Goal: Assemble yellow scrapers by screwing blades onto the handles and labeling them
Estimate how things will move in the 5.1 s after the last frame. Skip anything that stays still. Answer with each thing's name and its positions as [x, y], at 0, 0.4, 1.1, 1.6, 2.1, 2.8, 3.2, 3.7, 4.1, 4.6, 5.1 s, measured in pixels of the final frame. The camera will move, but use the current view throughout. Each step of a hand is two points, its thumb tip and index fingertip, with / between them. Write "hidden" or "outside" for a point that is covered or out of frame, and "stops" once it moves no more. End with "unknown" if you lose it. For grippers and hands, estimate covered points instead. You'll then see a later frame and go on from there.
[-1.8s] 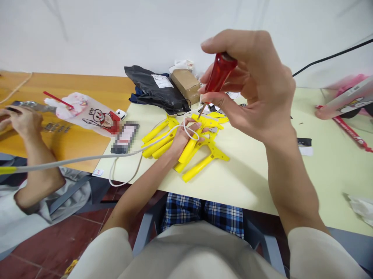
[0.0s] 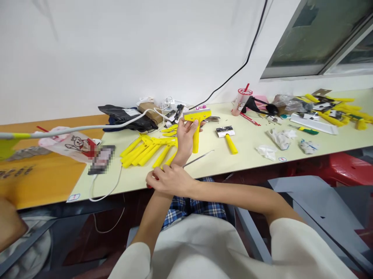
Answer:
red-handled screwdriver: [185, 165] [202, 141] [201, 135] stops
yellow scraper with blade: [196, 129] [188, 131] [165, 135] [166, 137] [165, 136] [166, 131] [159, 127] [161, 127] [161, 127] [161, 126] [164, 124]
black and white label sleeve: hidden hidden [195, 119] [193, 119] [191, 122] [179, 121] [177, 127] [175, 130] [175, 136] [175, 134] [184, 123]
left hand: [201, 120]/[191, 120] [193, 128]/[188, 128] [164, 125]/[166, 122] [161, 127]/[160, 125] [161, 126]/[158, 126] [157, 124]/[154, 119] [150, 125]/[147, 120] [153, 126]/[146, 121] unknown
right hand: [158, 174]/[152, 175] [179, 153]/[179, 153] [204, 151]/[205, 148] [193, 124]/[197, 120] [190, 126]/[196, 124] [187, 126]/[185, 125] [184, 131]/[182, 131] [179, 131]/[182, 130] [175, 134]/[180, 128] [176, 130]/[180, 133] [187, 121]/[192, 123]

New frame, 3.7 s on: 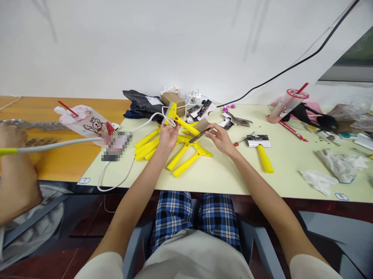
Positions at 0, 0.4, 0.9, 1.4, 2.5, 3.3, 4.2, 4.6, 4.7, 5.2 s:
yellow scraper with blade: [182, 123] [183, 123] [183, 122] [188, 120] [196, 123] [199, 124] [209, 144] [211, 140] [211, 139] [220, 137]
black and white label sleeve: [201, 131] [199, 138] [200, 135] [214, 124] [215, 126] [213, 125] [201, 133] [206, 127] [206, 126] [218, 121]
right hand: [205, 132]/[206, 130] [199, 135]/[204, 128] [201, 130]/[203, 134] [216, 121]/[220, 125] [218, 122]/[217, 124] [216, 121]/[218, 125] [201, 134]/[202, 136] [205, 127]/[204, 130] [205, 127]/[203, 132] [215, 119]/[216, 126]

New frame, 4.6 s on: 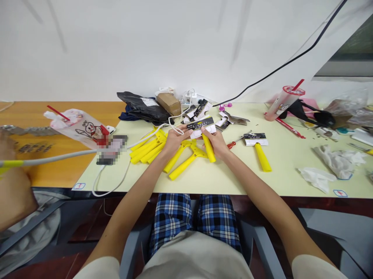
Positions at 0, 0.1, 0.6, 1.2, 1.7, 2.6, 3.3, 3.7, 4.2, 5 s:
yellow scraper with blade: [206, 140] [206, 140] [216, 137] [259, 158] [262, 144] [267, 150] stops
black and white label sleeve: [201, 127] [201, 126] [213, 121] [254, 141] [255, 136] [260, 136] stops
yellow scraper handle: [186, 163] [186, 163] [186, 163] [186, 163] [186, 163] [185, 162] [218, 141] [216, 149] [212, 156] [208, 143]
yellow plastic clamp strip: hidden hidden hidden hidden hidden hidden [188, 125] [196, 124] [203, 131] [188, 117]
left hand: [194, 131]/[192, 127] [194, 131]/[192, 125] [189, 127]/[187, 122] [184, 124]/[183, 124] [181, 126]/[182, 125] [187, 136]/[188, 132] [186, 123]/[184, 125] [198, 127]/[201, 121] [208, 134]/[212, 125] [187, 113]/[182, 117]
right hand: [200, 127]/[200, 130] [200, 127]/[199, 132] [210, 119]/[212, 125] [253, 142]/[270, 133] [252, 133]/[263, 126] [194, 158]/[199, 149] [213, 119]/[217, 123] [217, 113]/[208, 125] [205, 122]/[204, 134] [211, 114]/[207, 124]

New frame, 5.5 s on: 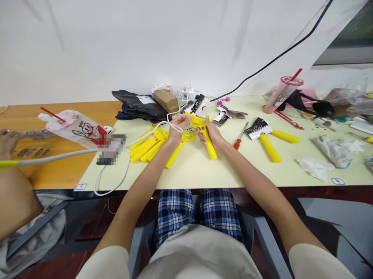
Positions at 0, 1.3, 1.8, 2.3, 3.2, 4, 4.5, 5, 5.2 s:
yellow plastic clamp strip: [197, 119] [207, 120] [207, 122] [200, 124] [198, 125] [195, 128] [195, 127] [196, 126] [198, 125]
left hand: [193, 115]/[188, 122] [190, 133]/[191, 132] [190, 132]/[191, 133] [195, 123]/[194, 124] [199, 127]/[198, 128] [195, 131]/[198, 132] [198, 130]/[196, 131] [196, 129]/[196, 127] [194, 126]/[193, 122]
right hand: [204, 115]/[198, 127] [205, 114]/[205, 124] [202, 118]/[205, 125] [194, 129]/[200, 132] [193, 132]/[197, 135] [196, 134]/[197, 132] [196, 125]/[196, 131] stops

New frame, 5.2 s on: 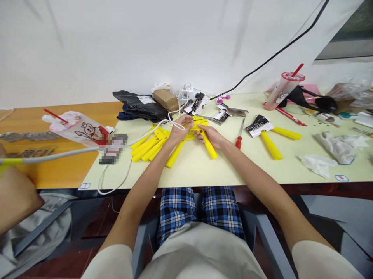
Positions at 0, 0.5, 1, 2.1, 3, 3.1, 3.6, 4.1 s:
yellow scraper handle: [206, 140] [207, 141] [211, 133] [207, 123] [213, 120] [213, 120] [213, 121] [220, 128]
yellow plastic clamp strip: [198, 123] [197, 124] [205, 117] [198, 119] [206, 116] [206, 116] [205, 116] [212, 112]
left hand: [194, 125]/[193, 121] [197, 123]/[194, 124] [197, 124]/[194, 123] [200, 125]/[200, 123] [199, 120]/[199, 121] [200, 122]/[200, 123] [204, 126]/[200, 127] [200, 123]/[194, 120]
right hand: [197, 126]/[197, 128] [196, 130]/[197, 130] [202, 116]/[207, 121] [206, 122]/[203, 117] [203, 119]/[204, 119] [203, 119]/[205, 120] [202, 121]/[205, 123] [204, 121]/[208, 120]

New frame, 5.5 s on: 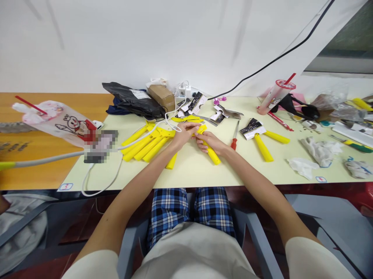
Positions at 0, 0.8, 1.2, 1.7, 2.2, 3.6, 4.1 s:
yellow scraper handle: [208, 147] [209, 145] [213, 138] [211, 139] [210, 138] [214, 139] [216, 137]
yellow plastic clamp strip: [200, 129] [202, 127] [211, 120] stops
left hand: [200, 126]/[201, 125] [197, 121]/[199, 123] [175, 122]/[176, 122] [168, 125]/[167, 124] unknown
right hand: [192, 135]/[197, 138] [197, 129]/[198, 134] [207, 119]/[205, 125] [204, 122]/[204, 127] [203, 124]/[207, 126] [207, 125]/[209, 126] [212, 122]/[210, 122]

